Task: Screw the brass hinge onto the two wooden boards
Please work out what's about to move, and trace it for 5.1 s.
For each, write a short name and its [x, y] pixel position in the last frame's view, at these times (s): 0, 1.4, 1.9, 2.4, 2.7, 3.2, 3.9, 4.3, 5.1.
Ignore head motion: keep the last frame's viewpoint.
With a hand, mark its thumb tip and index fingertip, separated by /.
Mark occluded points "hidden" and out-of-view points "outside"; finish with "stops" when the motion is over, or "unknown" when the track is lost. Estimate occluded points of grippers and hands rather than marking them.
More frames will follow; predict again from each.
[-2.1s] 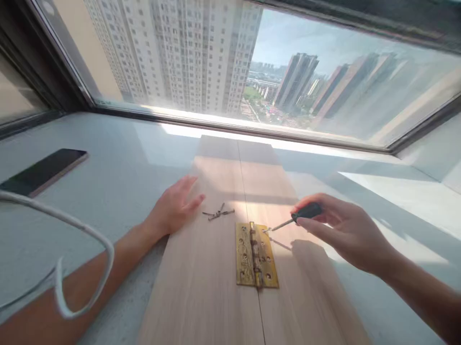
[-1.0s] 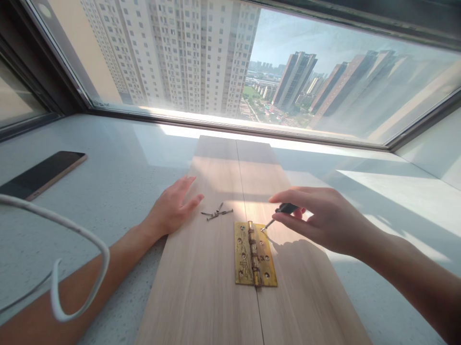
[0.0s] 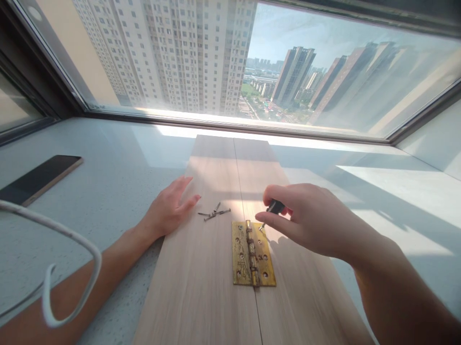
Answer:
black-handled screwdriver: [272, 211] [277, 214] [279, 209] [279, 214] [277, 216] [278, 212] [280, 220] [281, 215] [280, 208]
left hand: [198, 196]/[192, 178] [198, 197]/[193, 179] [198, 197]/[193, 179] [197, 197]/[193, 178] [197, 197]/[193, 179] [199, 198]/[192, 179] [199, 197]/[193, 179] [211, 202]/[209, 180] [282, 215]/[277, 216]
right hand: [263, 213]/[274, 217] [268, 224]/[275, 224] [265, 210]/[267, 203] [268, 218]/[282, 223] [275, 222]/[267, 212] [271, 216]/[279, 216] [276, 224]/[285, 231] [270, 215]/[288, 222] [283, 207]/[292, 216]

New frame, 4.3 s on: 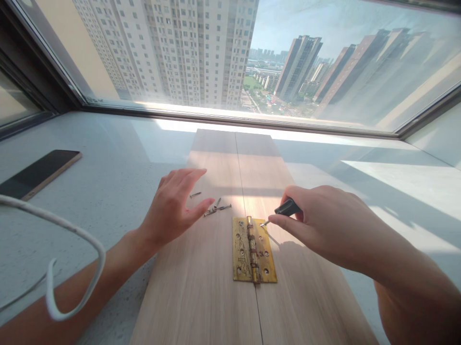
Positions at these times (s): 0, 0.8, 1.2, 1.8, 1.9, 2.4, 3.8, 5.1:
black-handled screwdriver: [283, 211] [283, 205] [289, 215] hidden hidden hidden hidden [303, 225]
left hand: [211, 198]/[209, 175] [285, 211]/[280, 212] [302, 211]/[320, 185] [334, 197]/[302, 219] [330, 198]/[304, 219] [349, 205]/[301, 222] [348, 208]/[305, 221] [353, 225]/[301, 238]
right hand: [272, 212]/[290, 219] [286, 203]/[295, 213] [297, 202]/[309, 220] [329, 224]/[327, 239] [330, 224]/[326, 236] [321, 230]/[318, 242] stops

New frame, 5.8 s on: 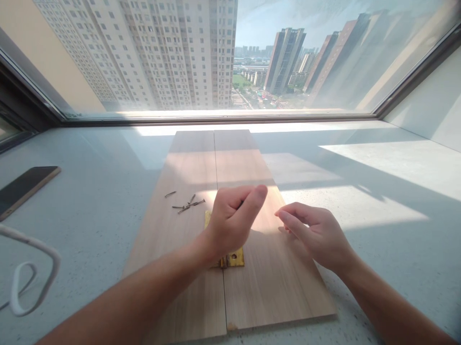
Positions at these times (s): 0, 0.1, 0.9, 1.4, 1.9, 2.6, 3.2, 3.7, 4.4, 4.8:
black-handled screwdriver: [241, 204] [251, 206] [249, 199] [247, 195] [236, 184] hidden hidden [247, 202] hidden hidden
left hand: [270, 190]/[244, 218] [286, 198]/[245, 218] [279, 182]/[239, 208] [279, 184]/[252, 213] [268, 173]/[243, 196] [273, 182]/[254, 201] [291, 182]/[254, 201] [277, 182]/[244, 215] [268, 177]/[244, 211] [289, 177]/[257, 201]

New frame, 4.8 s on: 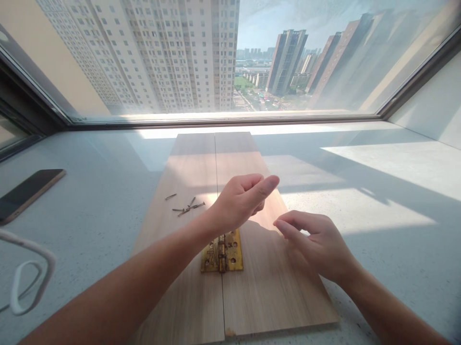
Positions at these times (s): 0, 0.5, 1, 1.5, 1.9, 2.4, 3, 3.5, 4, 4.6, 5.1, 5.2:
black-handled screwdriver: hidden [239, 199] [233, 192] [231, 189] [243, 197] [235, 200] hidden hidden [241, 205] [235, 193] [231, 189] [230, 188]
left hand: [286, 180]/[255, 204] [272, 182]/[238, 215] [265, 177]/[246, 206] [263, 173]/[240, 200] [271, 178]/[240, 211] [268, 186]/[255, 212] [267, 171]/[245, 201] [278, 188]/[239, 214] [267, 187]/[241, 220] [266, 176]/[252, 209] [272, 173]/[247, 205] [259, 168]/[243, 200]

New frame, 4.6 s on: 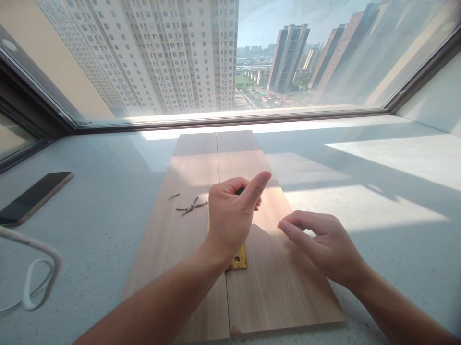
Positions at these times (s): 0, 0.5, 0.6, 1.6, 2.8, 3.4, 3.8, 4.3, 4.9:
left hand: [270, 176]/[256, 209] [275, 172]/[251, 205] [262, 167]/[247, 200] [267, 172]/[236, 209] [266, 176]/[249, 203] [256, 171]/[242, 203] [262, 178]/[245, 214] [246, 170]/[238, 205] [276, 173]/[281, 201]
right hand: [282, 222]/[288, 240] [281, 221]/[286, 239] [282, 221]/[286, 239] [281, 220]/[285, 238] [279, 224]/[285, 242] [279, 224]/[284, 242] [280, 224]/[286, 243] [279, 225]/[284, 243] [283, 226]/[281, 228]

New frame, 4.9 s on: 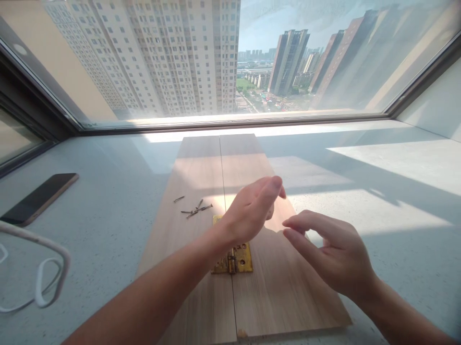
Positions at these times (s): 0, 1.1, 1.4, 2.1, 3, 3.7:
black-handled screwdriver: hidden [231, 218] [239, 216] [241, 215] [241, 217] hidden
left hand: [283, 177]/[287, 204] [161, 197]/[174, 193] [162, 198]/[176, 197] [164, 199]/[173, 201] [167, 202]/[174, 203] [169, 204]/[174, 203]
right hand: [288, 229]/[286, 230] [250, 216]/[252, 231] [247, 209]/[260, 217] [249, 208]/[259, 218] [249, 213]/[256, 218] [259, 215]/[262, 228]

